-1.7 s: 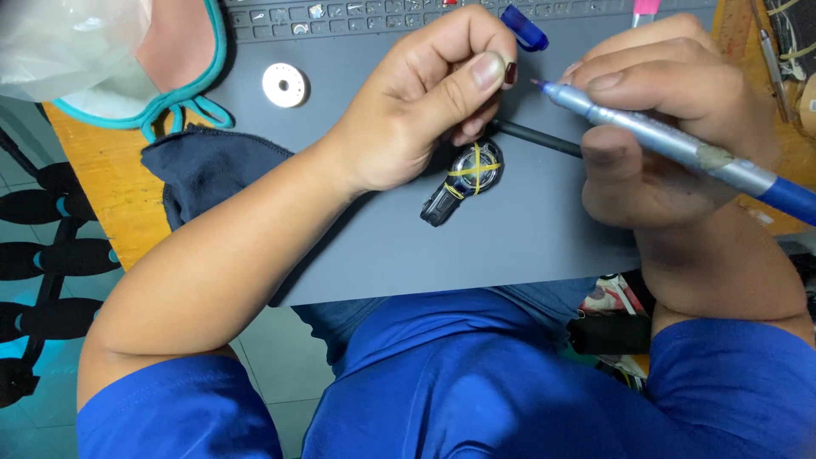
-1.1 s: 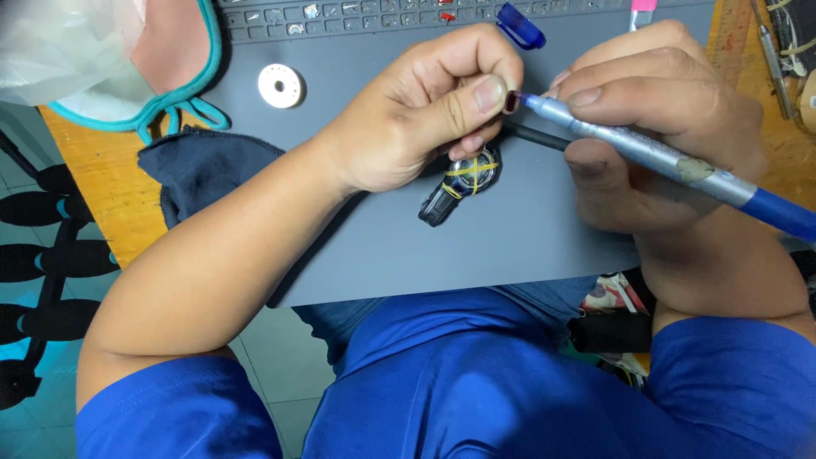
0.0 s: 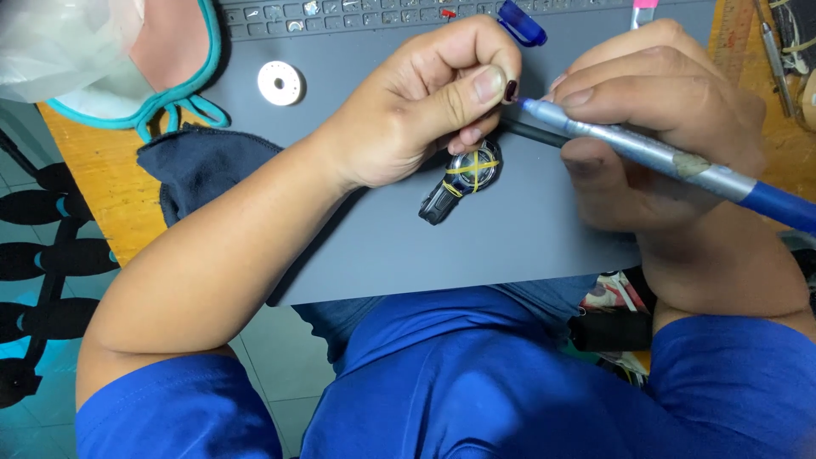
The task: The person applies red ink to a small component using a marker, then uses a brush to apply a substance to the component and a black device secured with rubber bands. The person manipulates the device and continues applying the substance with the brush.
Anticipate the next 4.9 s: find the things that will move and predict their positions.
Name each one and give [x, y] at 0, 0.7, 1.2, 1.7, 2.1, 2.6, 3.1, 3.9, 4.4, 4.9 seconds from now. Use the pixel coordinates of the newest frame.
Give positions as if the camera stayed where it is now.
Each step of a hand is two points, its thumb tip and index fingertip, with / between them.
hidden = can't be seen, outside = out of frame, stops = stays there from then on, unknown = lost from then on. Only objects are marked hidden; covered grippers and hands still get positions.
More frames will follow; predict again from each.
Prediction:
blue and silver marker: [673, 163] [676, 154] [672, 161] [670, 167] [661, 141] [639, 132] [659, 99] [594, 112] stops
small red component: [510, 91] [511, 88] [511, 88] [507, 73] [492, 42] [495, 54] [452, 6] outside [444, 23] [450, 13]
left hand: [500, 77]/[503, 101] [500, 77]/[503, 101] [499, 79]/[500, 102] [494, 64]/[496, 89] [475, 32]/[474, 68] [482, 38]/[474, 76] outside/[438, 38] outside/[416, 33] [422, 26]/[421, 59] [434, 17]/[431, 50]
right hand: [571, 144]/[577, 106] [574, 136]/[585, 96] [569, 141]/[582, 101] [564, 138]/[566, 112] [569, 124]/[578, 80] [550, 114]/[560, 71] [588, 53]/[585, 35] outside/[594, 416] unknown

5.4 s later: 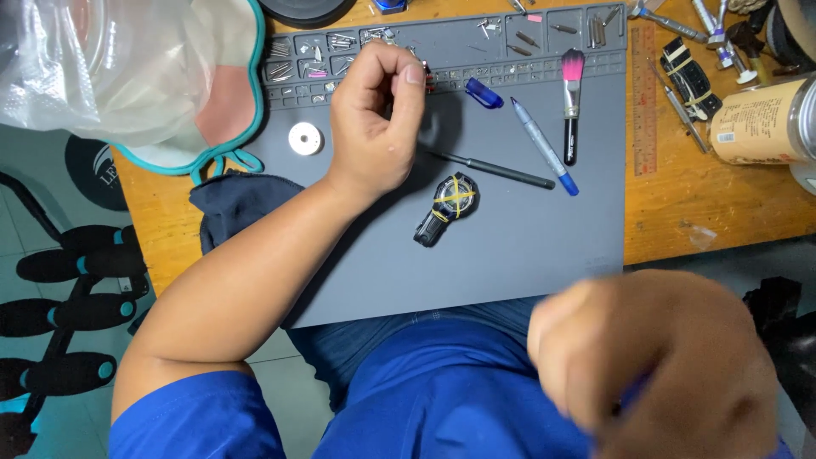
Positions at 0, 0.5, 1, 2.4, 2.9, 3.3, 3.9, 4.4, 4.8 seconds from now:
pink-bristled brush with black handle: [571, 107] [562, 99] [555, 54] [542, 62] [546, 95] [542, 102] stops
left hand: [414, 69]/[415, 85] [410, 66]/[411, 80] [407, 62]/[410, 82] [434, 90]/[435, 104] [437, 91]/[435, 106] stops
right hand: [695, 458]/[629, 456] [561, 114]/[572, 59] [518, 48]/[550, 14] [476, 74]/[524, 49] [476, 83]/[489, 78] [467, 89]/[484, 85] stops

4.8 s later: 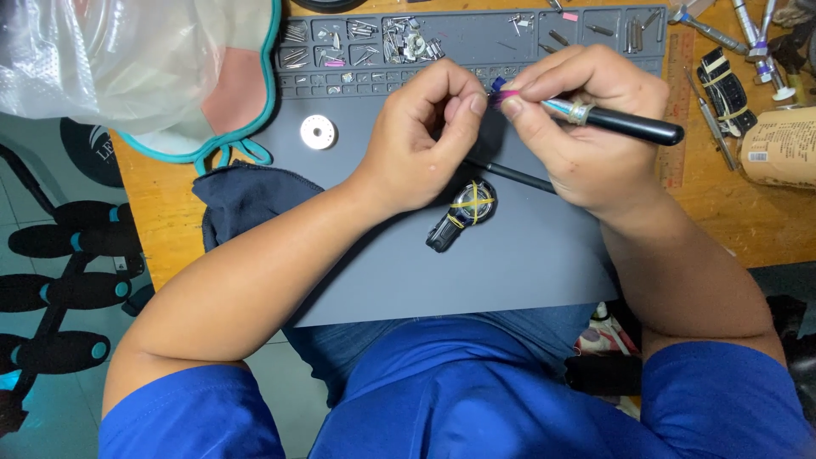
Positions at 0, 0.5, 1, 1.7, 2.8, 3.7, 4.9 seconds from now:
small red component: hidden hidden hidden hidden [481, 99] hidden [474, 81]
pink-bristled brush with black handle: [584, 115] [584, 119] [576, 124] [592, 115] [563, 132] [516, 151] [539, 137]
left hand: [478, 100]/[470, 117] [482, 104]/[473, 121] [478, 97]/[469, 115] [479, 105]/[472, 122] [471, 99]/[466, 114] [465, 90]/[459, 110] [469, 82]/[461, 102]
right hand: [503, 94]/[526, 95] [504, 98]/[527, 103] [496, 109]/[519, 114] [512, 89]/[537, 98] [487, 110]/[512, 114] [483, 108]/[475, 112] [494, 113]/[493, 114]

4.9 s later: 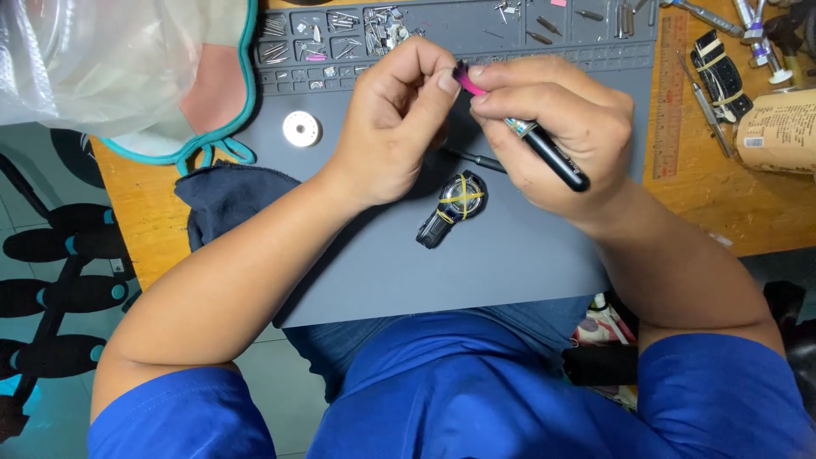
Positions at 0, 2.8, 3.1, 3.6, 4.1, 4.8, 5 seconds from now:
small red component: [456, 73] hidden hidden hidden [549, 103] [586, 73] [609, 94]
pink-bristled brush with black handle: [525, 129] [592, 134] [592, 125] [620, 136] [543, 172] [519, 122] [526, 133]
black watch with yellow rubber bands: [455, 205] [466, 204] [471, 199] [445, 165] [426, 153] [432, 154] [443, 161]
left hand: [450, 74]/[444, 95] [482, 244]/[474, 175] [456, 220]/[483, 179] [464, 193]/[465, 117] [436, 191]/[442, 85] [452, 187]/[444, 92] [463, 190]/[456, 100]
right hand: [478, 105]/[477, 106] [667, 95]/[661, 101] [604, 155]/[594, 148] [628, 84]/[617, 109] [559, 103]/[538, 106] [591, 74]/[572, 79] [616, 93]/[603, 92]

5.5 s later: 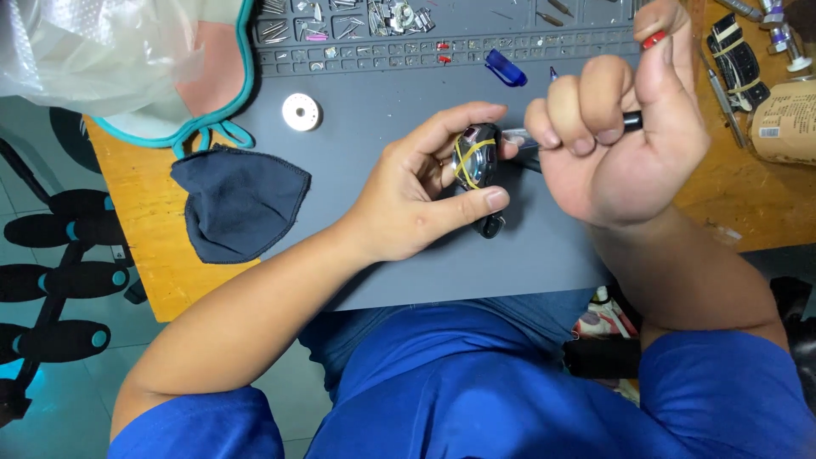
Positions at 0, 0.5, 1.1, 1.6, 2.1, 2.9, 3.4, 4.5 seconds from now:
small red component: [654, 40] [688, 135] [700, 149] [656, 127] [687, 145] hidden hidden hidden
pink-bristled brush with black handle: [548, 133] [552, 149] [542, 158] [537, 137] [540, 159] [633, 65] [611, 82] [611, 82]
black watch with yellow rubber bands: [478, 170] [465, 150] [460, 149] [472, 164] [463, 151] [451, 146] [446, 124] [454, 169]
left hand: [498, 203]/[497, 113] [502, 182]/[467, 114] [497, 181]/[461, 112] [503, 201]/[476, 124] [500, 185]/[467, 113] [486, 180]/[455, 91] [446, 147]/[442, 69] [440, 150]/[469, 105]
right hand: [664, 42]/[638, 49] [697, 141]/[681, 139] [703, 158]/[679, 157] [664, 146]/[657, 134] [685, 158]/[673, 149] [668, 69]/[673, 86] unknown

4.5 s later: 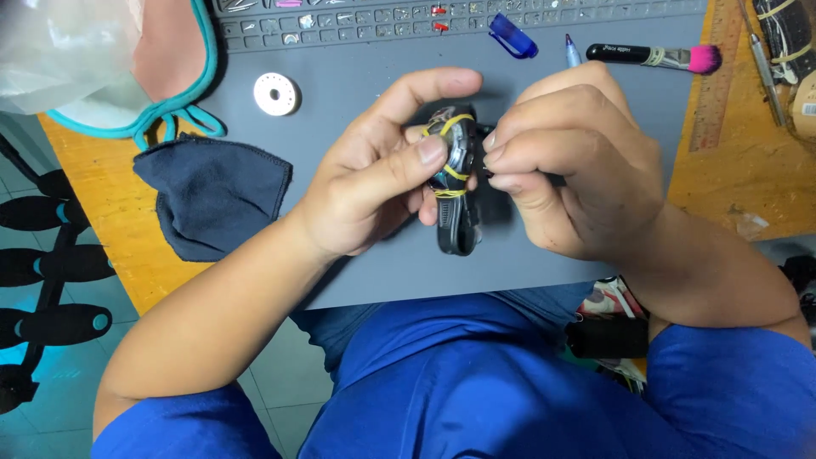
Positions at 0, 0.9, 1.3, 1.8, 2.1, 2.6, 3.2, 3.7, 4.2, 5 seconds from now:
black watch with yellow rubber bands: [454, 170] [447, 179] [447, 181] [447, 179] [427, 165] [433, 167] [451, 143] [447, 150] stops
left hand: [437, 152]/[472, 89] [440, 138]/[490, 114] [452, 163]/[490, 111] [464, 179]/[492, 121] [422, 154]/[489, 100] [430, 197]/[491, 121] [451, 162]/[463, 94] [442, 168]/[464, 106] [447, 170]/[462, 110] [450, 173]/[465, 103]
right hand: [510, 169]/[498, 159] [486, 145]/[473, 159] [474, 174]/[493, 139] [464, 178]/[492, 155] [479, 169]/[510, 102] [461, 170]/[465, 130] [462, 143]/[477, 113] [455, 150]/[477, 120] stops

